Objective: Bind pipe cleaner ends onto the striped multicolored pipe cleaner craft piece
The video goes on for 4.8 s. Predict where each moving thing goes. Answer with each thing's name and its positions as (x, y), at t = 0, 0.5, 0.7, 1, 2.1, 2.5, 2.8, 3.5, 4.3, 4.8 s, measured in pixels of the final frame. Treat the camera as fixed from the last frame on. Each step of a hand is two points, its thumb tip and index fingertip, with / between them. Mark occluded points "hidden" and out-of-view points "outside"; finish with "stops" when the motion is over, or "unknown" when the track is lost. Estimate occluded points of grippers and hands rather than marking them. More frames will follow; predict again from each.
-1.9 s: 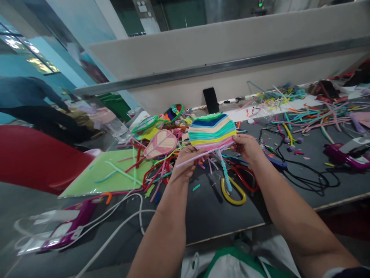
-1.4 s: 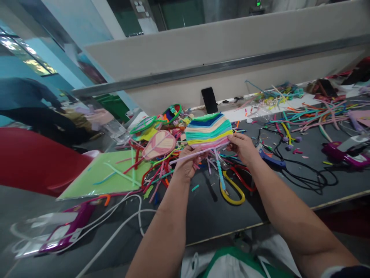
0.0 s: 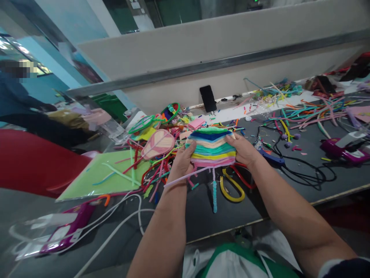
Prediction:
striped multicolored pipe cleaner craft piece: (212, 148) (211, 151) (212, 151) (215, 140) (222, 136) (220, 137) (227, 130) (230, 126) (221, 133) (199, 131)
left hand: (199, 142)/(199, 138) (194, 141)/(197, 138) (193, 140)/(196, 138) (191, 139)/(197, 142) (217, 152)/(215, 153) (216, 150)/(214, 150) (216, 151)/(219, 151) (222, 157)/(219, 155) (213, 148)/(215, 148) (196, 142)/(195, 141)
right hand: (226, 137)/(222, 136) (226, 140)/(221, 138) (225, 140)/(221, 139) (231, 130)/(227, 131) (236, 127)/(233, 127) (235, 129)/(230, 128) (244, 123)/(241, 121) (250, 120)/(245, 117) (241, 125)/(233, 125) (228, 132)/(225, 131)

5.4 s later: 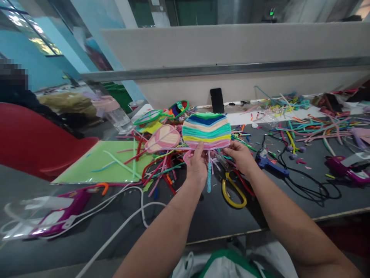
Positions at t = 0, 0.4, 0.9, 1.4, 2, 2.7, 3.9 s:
striped multicolored pipe cleaner craft piece: (206, 131) (207, 131) (213, 127) (213, 132) (199, 130) (213, 131) (212, 129)
left hand: (202, 141)/(202, 139) (204, 141)/(203, 141) (215, 147)/(211, 143) (196, 141)/(202, 143) (194, 138)/(196, 132) (217, 155)/(217, 149) (211, 151)/(210, 139)
right hand: (223, 150)/(225, 147) (224, 151)/(225, 145) (229, 146)/(229, 146) (231, 147)/(231, 145) (221, 156)/(216, 154) (222, 159)/(218, 154) (223, 161)/(218, 155)

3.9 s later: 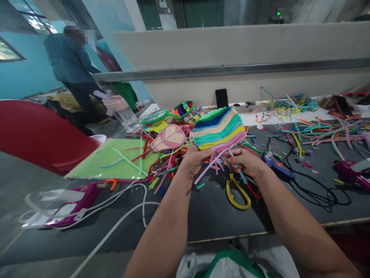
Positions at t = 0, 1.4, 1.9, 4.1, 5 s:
striped multicolored pipe cleaner craft piece: (218, 129) (220, 129) (220, 131) (236, 136) (227, 129)
left hand: (217, 151)/(216, 139) (218, 149)/(213, 131) (218, 149)/(213, 133) (204, 141)/(202, 137) (231, 155)/(234, 149)
right hand: (227, 162)/(223, 155) (242, 142)/(242, 144) (241, 141)/(242, 145) (246, 138)/(248, 144) (242, 139)/(243, 146)

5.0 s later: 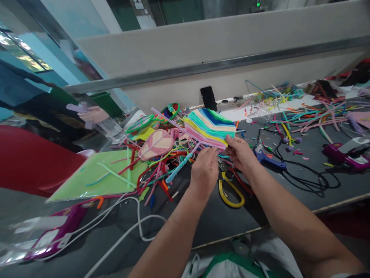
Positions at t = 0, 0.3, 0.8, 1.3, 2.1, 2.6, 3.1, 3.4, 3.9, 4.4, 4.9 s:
striped multicolored pipe cleaner craft piece: (210, 128) (210, 127) (212, 127) (218, 122) (208, 129) (209, 138) (209, 138) (208, 136) (224, 128) (216, 133) (216, 132)
left hand: (217, 155)/(220, 148) (219, 155)/(218, 149) (216, 155)/(217, 148) (218, 157)/(220, 153) (217, 151)/(209, 148) (215, 154)/(211, 152) (208, 153)/(209, 153) (206, 152)/(205, 150) (205, 154)/(206, 151) stops
right hand: (226, 137)/(229, 144) (226, 138)/(230, 146) (226, 137)/(233, 147) (232, 134)/(235, 144) (218, 151)/(215, 147) (216, 150)/(217, 151) (218, 152)/(225, 155) (216, 152)/(216, 153) (221, 146)/(219, 137) (216, 154)/(212, 145) (216, 153)/(213, 144)

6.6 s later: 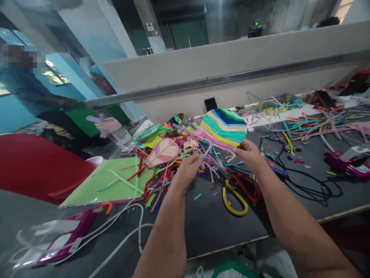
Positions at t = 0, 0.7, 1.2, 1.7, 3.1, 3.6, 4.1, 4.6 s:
striped multicolored pipe cleaner craft piece: (223, 129) (208, 124) (218, 126) (220, 125) (216, 123) stops
left hand: (204, 154)/(203, 165) (219, 158)/(220, 160) (223, 165)/(224, 164) (161, 135)/(157, 134) (205, 124)/(206, 114) (203, 125)/(204, 117) (203, 126)/(204, 119) (202, 125)/(201, 115)
right hand: (231, 150)/(231, 143) (224, 154)/(222, 144) (224, 151)/(224, 149) (223, 153)/(223, 148) (228, 147)/(227, 143) (239, 139)/(228, 147) (238, 139)/(231, 152) (238, 140)/(232, 152)

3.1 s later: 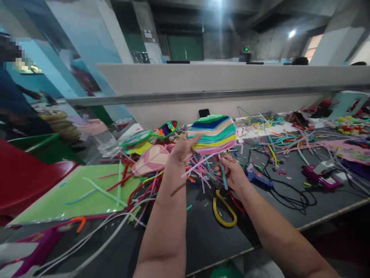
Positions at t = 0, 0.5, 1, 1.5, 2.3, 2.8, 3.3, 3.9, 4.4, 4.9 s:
striped multicolored pipe cleaner craft piece: (213, 135) (211, 135) (212, 135) (211, 135) (211, 135) (211, 135) (212, 136) (214, 143) (244, 130) (231, 135)
left hand: (203, 136)/(203, 127) (201, 137)/(201, 129) (201, 137)/(201, 131) (200, 137)/(199, 127) (200, 137)/(201, 130) (201, 137)/(202, 131) (201, 137)/(202, 132) (203, 141)/(204, 136) (211, 141)/(213, 141) (219, 163)/(219, 162)
right hand: (223, 158)/(221, 155) (232, 152)/(222, 158) (231, 152)/(225, 163) (231, 152)/(226, 164) (230, 153)/(225, 162) (230, 153)/(227, 163) (229, 154)/(228, 163) (244, 149)/(237, 145) (254, 143)/(253, 142) (241, 147)/(242, 146)

